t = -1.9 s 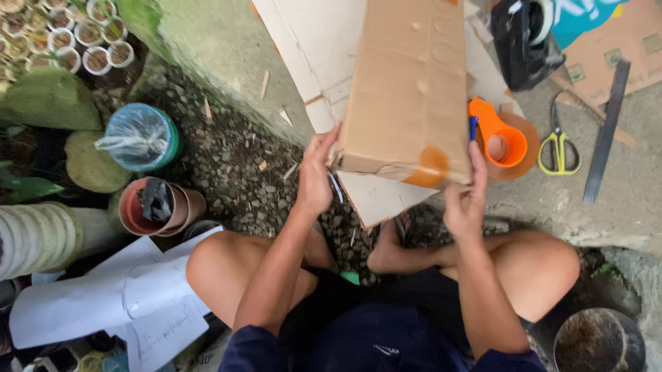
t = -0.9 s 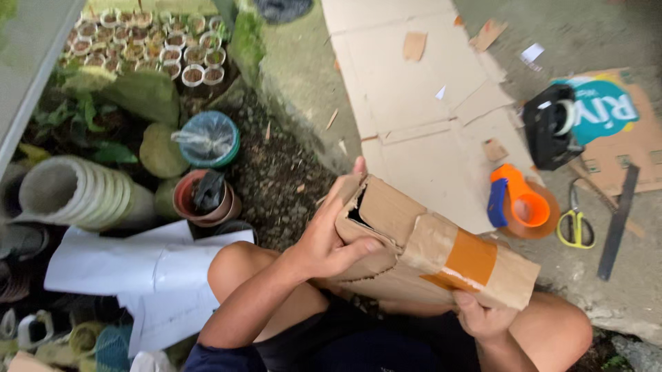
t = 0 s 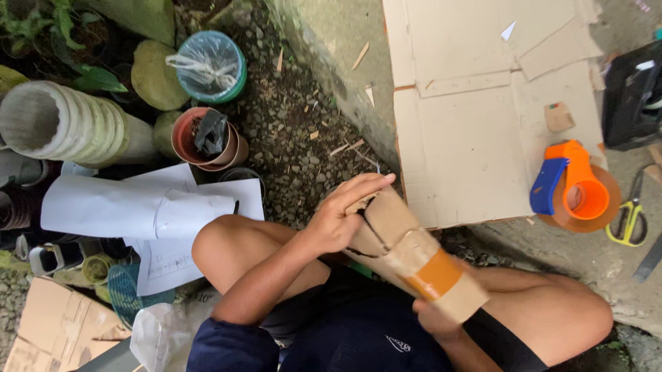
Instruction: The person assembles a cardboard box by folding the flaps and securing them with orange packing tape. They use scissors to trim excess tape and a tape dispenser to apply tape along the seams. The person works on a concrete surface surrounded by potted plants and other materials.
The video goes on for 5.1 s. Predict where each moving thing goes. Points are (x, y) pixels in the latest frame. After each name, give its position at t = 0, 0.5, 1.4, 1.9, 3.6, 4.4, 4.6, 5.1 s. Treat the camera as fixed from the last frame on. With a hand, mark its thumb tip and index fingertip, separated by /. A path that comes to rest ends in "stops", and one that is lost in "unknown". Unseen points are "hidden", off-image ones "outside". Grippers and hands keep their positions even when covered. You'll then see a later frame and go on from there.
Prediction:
brown cardboard box: (409, 253) (387, 277) (374, 258) (346, 242) (359, 229) (373, 228) (373, 229) (350, 235)
yellow-handled scissors: (630, 212) (630, 212) (630, 212) (630, 212) hidden (431, 255) (433, 252) (433, 249)
left hand: (355, 214)/(384, 181) (339, 233)/(397, 207) (358, 232)/(343, 196) (368, 268)/(321, 184) (372, 255)/(363, 179) (379, 264)/(369, 199) (377, 266)/(368, 200) (349, 276)/(369, 214)
right hand: (413, 299)/(430, 265) (392, 258)/(397, 226) (389, 210)/(391, 180) (374, 210)/(366, 186) unknown

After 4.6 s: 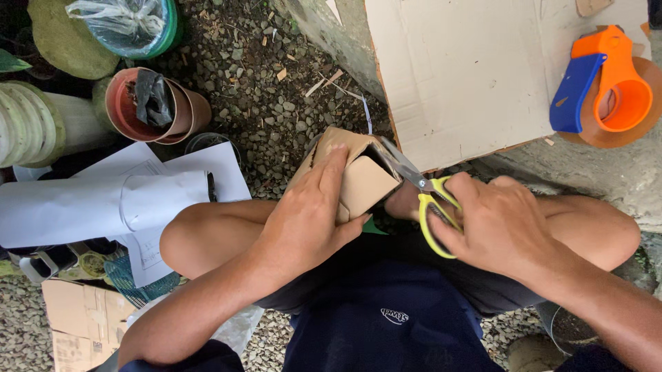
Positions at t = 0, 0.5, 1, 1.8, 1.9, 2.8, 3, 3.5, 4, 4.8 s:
brown cardboard box: (352, 178) (325, 190) (321, 190) (302, 180) (302, 180) (313, 180) (310, 179) (306, 167) (305, 148) (310, 144)
yellow-handled scissors: (427, 192) (429, 189) (439, 181) (440, 189) (442, 189) (427, 182) (427, 188) (485, 80) (550, 1) (550, 1)
left hand: (363, 219)/(340, 144) (332, 236)/(343, 162) (325, 235)/(335, 162) (325, 212)/(305, 140) (324, 212)/(304, 139) (331, 217)/(319, 145) (331, 217)/(319, 144) (332, 202)/(301, 131) (333, 192)/(306, 114) (275, 165)/(284, 117)
right hand: (429, 215)/(455, 198) (432, 212)/(450, 188) (450, 203)/(464, 175) (446, 213)/(454, 184) (446, 208)/(458, 184) (439, 205)/(444, 177) (431, 211)/(438, 182) (479, 103)/(500, 100) (360, 195)/(343, 133) (352, 159)/(329, 126)

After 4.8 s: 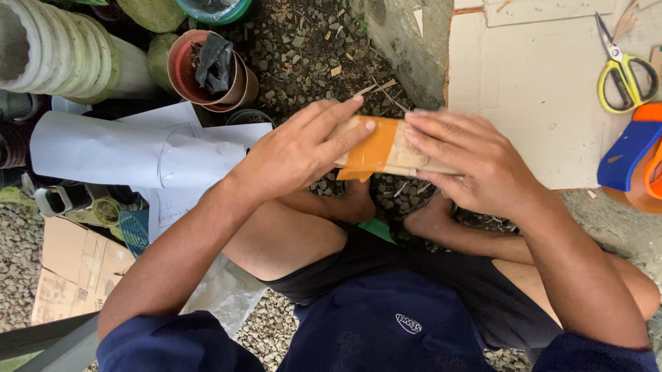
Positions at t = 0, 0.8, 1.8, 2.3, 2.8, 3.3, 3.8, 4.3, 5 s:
brown cardboard box: (383, 147) (403, 132) (372, 119) (363, 114) (358, 118) outside outside outside (530, 76)
left hand: (339, 160)/(371, 116) (344, 151)/(370, 98) (341, 144)/(342, 75) (341, 138)/(324, 77) (354, 156)/(320, 70) unknown
right hand: (417, 170)/(408, 134) (376, 173)/(373, 182) (403, 167)/(434, 157) (378, 147)/(407, 95) (378, 154)/(408, 110) (592, 106)/(648, 67) (644, 96)/outside (636, 97)/outside (643, 98)/(647, 88)

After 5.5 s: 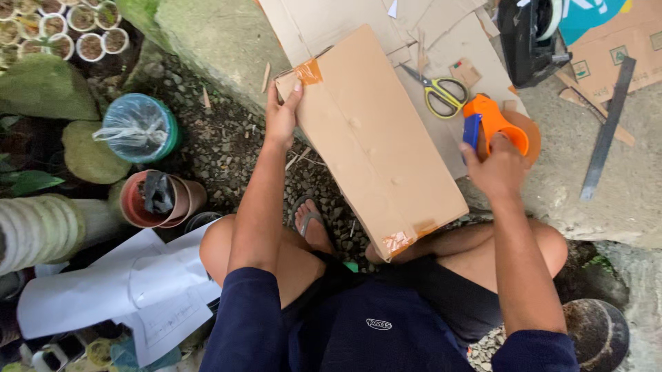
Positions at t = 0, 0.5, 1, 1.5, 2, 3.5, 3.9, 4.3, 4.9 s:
brown cardboard box: (372, 143) (398, 133) (398, 122) (398, 122) (398, 122) (398, 122) (397, 143) (351, 98) (335, 64)
orange and blue tape dispenser: (496, 129) (548, 159) (436, 200) (403, 198) (395, 181) (382, 108) (376, 99) (334, 34) (335, 47)
left hand: (300, 80)/(280, 69) (333, 70)/(308, 60) (348, 115)/(355, 111) (370, 160)/(373, 155) (351, 126)/(358, 116) (342, 170)/(330, 166) (418, 228)/(416, 222) (366, 175)/(362, 171) (343, 138)/(353, 146)
right hand: (464, 148)/(492, 148) (529, 196)/(550, 178) (417, 235)/(449, 201) (392, 231)/(419, 192) (379, 204)/(407, 164) (362, 122)/(391, 117) (357, 125)/(385, 114) (307, 51)/(330, 31) (312, 64)/(341, 33)

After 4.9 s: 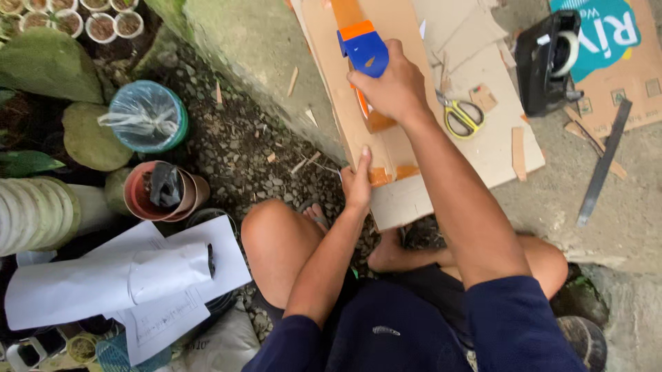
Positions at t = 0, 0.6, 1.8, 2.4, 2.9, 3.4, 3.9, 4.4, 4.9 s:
brown cardboard box: (367, 77) (371, 78) (388, 100) (438, 127) (474, 67) (459, 5) (406, 136) (396, 139) (374, 113)
orange and blue tape dispenser: (364, 60) (404, 183) (410, 223) (444, 238) (505, 168) (564, 42) (428, 33) (360, 29) (371, 83)
left hand: (365, 148)/(369, 156) (362, 146)/(373, 159) (366, 153)/(366, 159) (370, 137)/(398, 143) (353, 86)/(367, 99) outside (340, 2)/outside (320, 26)/(304, 29) (299, 26)/(292, 41)
right hand: (351, 77)/(379, 50) (394, 210)/(421, 172) (398, 247)/(425, 211) (422, 270)/(475, 226) (476, 209)/(547, 154) (525, 89)/(622, 7) unknown

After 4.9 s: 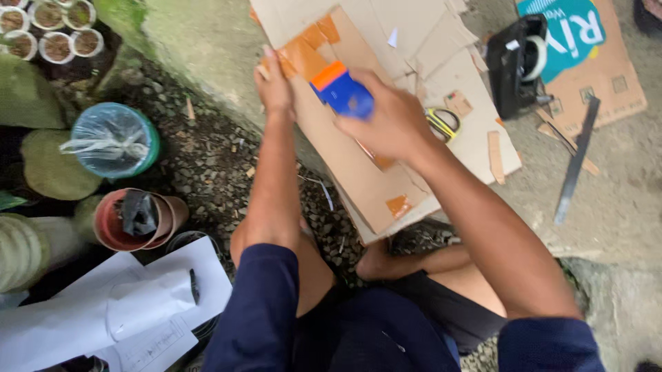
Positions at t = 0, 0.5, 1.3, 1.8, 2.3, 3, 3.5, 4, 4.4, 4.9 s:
brown cardboard box: (352, 124) (357, 131) (348, 128) (358, 124) (357, 129) (353, 131) (354, 129) (357, 125) (358, 118) (373, 140)
orange and blue tape dispenser: (344, 98) (464, 231) (441, 223) (441, 221) (453, 237) (452, 244) (453, 250) (455, 263) (454, 262) (435, 302)
left hand: (268, 39)/(263, 53) (265, 55)/(269, 63) (265, 58)/(257, 72) (410, 220)/(425, 191) (401, 218)/(423, 188) (403, 211)/(428, 189) (407, 215)/(432, 194) (409, 217)/(434, 196) (405, 221)/(434, 205) (385, 253)/(405, 233)
right hand: (343, 123)/(355, 75) (465, 268)/(475, 216) (442, 251)/(449, 210) (439, 245)/(446, 209) (452, 264)/(457, 222) (454, 251)/(453, 221) (445, 245)/(444, 225) (456, 273)/(458, 242) (456, 239)/(444, 235) (437, 324)/(448, 279)

